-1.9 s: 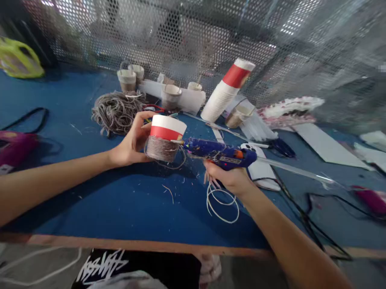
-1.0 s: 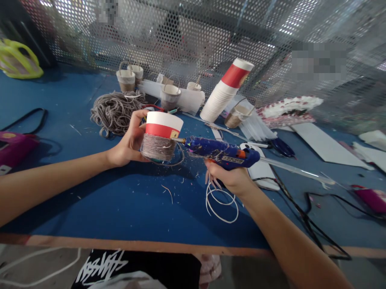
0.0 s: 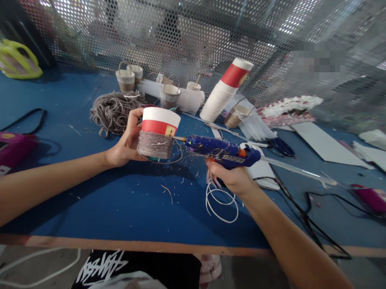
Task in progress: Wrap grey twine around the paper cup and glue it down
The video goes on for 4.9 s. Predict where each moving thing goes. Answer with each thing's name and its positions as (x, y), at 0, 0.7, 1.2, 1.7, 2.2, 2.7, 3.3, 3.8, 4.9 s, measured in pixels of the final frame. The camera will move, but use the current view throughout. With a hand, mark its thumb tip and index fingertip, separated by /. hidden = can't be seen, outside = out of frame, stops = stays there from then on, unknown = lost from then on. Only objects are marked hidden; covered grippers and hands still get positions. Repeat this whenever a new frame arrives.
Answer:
red and white paper cup wrapped in grey twine: (158, 133) (157, 132) (158, 128) (163, 133) (165, 140) (167, 152) (167, 153) stops
blue hot glue gun: (221, 152) (221, 152) (211, 147) (198, 140) stops
left hand: (152, 160)/(148, 113) (151, 158)/(146, 113) (153, 157)/(147, 108) (162, 155)/(157, 104) (163, 158)/(162, 113) (162, 172)/(170, 118) (158, 175)/(169, 117) (158, 177)/(171, 118) (155, 179)/(171, 118)
right hand: (202, 162)/(212, 172) (204, 162)/(214, 173) (203, 154)/(213, 156) (206, 146)/(218, 129) (185, 155)/(186, 138) (177, 165)/(177, 142) (180, 168)/(174, 159) (182, 164)/(180, 158) (185, 165)/(186, 164)

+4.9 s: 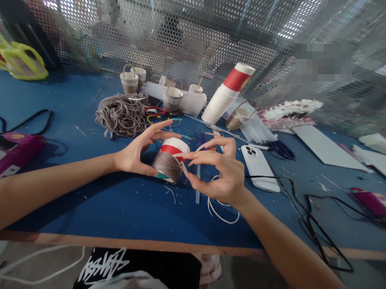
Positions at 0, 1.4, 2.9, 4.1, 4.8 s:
left hand: (159, 180)/(175, 122) (157, 174)/(170, 121) (155, 170)/(167, 119) (154, 166)/(166, 121) (149, 159)/(173, 127)
right hand: (189, 167)/(190, 166) (199, 165)/(191, 164) (209, 168)/(199, 171) (220, 169)/(214, 175) (191, 173)/(204, 173)

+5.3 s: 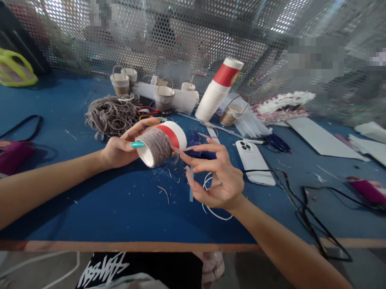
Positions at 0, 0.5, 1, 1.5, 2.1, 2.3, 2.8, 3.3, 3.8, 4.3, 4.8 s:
red and white paper cup wrapped in grey twine: (161, 144) (159, 135) (161, 139) (160, 135) (160, 134) (160, 132) (160, 130) (161, 132) (161, 127) (171, 146) (169, 154)
left hand: (138, 147)/(158, 121) (134, 140)/(153, 118) (138, 142)/(159, 121) (139, 136)/(155, 125) (143, 131)/(152, 117) (144, 130)/(155, 119) (142, 128)/(155, 125) (144, 127)/(156, 124) (144, 123)/(159, 122) (162, 170)/(161, 114) (160, 177)/(154, 119)
right hand: (191, 173)/(192, 176) (190, 173)/(188, 177) (186, 180)/(188, 174) (188, 182)/(188, 180) (189, 183)/(189, 182) (186, 183)/(187, 184) (197, 183)/(198, 185) (180, 185)/(183, 182) (183, 182)/(186, 180) (174, 172)/(200, 137) (178, 173)/(185, 145)

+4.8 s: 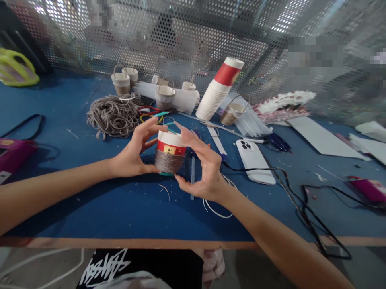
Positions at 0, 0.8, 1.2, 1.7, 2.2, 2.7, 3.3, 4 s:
right hand: (179, 171)/(187, 143) (178, 168)/(188, 173) (179, 167)/(195, 169) (179, 169)/(193, 180) (178, 171)/(191, 179) (176, 173)/(197, 172) (174, 174)/(196, 177) (176, 177)/(201, 166)

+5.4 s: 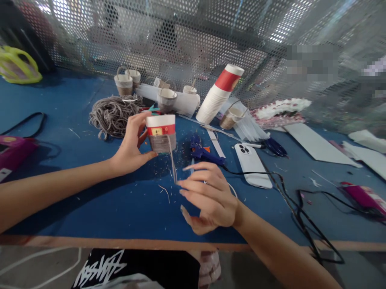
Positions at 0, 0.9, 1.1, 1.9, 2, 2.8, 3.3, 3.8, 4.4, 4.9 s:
red and white paper cup wrapped in grey twine: (162, 133) (160, 133) (163, 136) (164, 141) stops
blue hot glue gun: (200, 151) (201, 151) (217, 140) (209, 151) (209, 151) (201, 156) (201, 157) (201, 157) (203, 156) (204, 155)
left hand: (162, 153)/(150, 114) (160, 151)/(152, 120) (162, 155)/(157, 119) (161, 155)/(158, 126) (162, 156)/(161, 124) (160, 155)/(172, 126) (160, 155)/(172, 126) (161, 155)/(171, 128) (161, 156)/(169, 127) (162, 155)/(167, 125)
right hand: (180, 206)/(180, 203) (207, 156)/(206, 149) (215, 148)/(215, 149) (193, 157)/(199, 172) (192, 159)/(196, 171) (187, 162)/(193, 172) (188, 164)/(191, 168) (184, 162)/(189, 167) (186, 162)/(191, 166) (186, 161)/(194, 167)

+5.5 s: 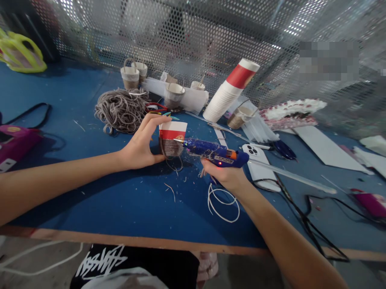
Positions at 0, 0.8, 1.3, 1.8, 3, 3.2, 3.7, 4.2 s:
blue hot glue gun: (217, 153) (220, 153) (223, 152) (226, 150) stops
left hand: (168, 152)/(172, 121) (167, 154)/(166, 121) (167, 152)/(164, 120) (167, 153)/(161, 121) (169, 155)/(158, 121) stops
right hand: (201, 159)/(208, 165) (203, 159)/(211, 167) (206, 158)/(212, 169) (207, 156)/(216, 170) (210, 157)/(215, 166) (211, 157)/(216, 167) (211, 159)/(218, 169) (212, 158)/(220, 170)

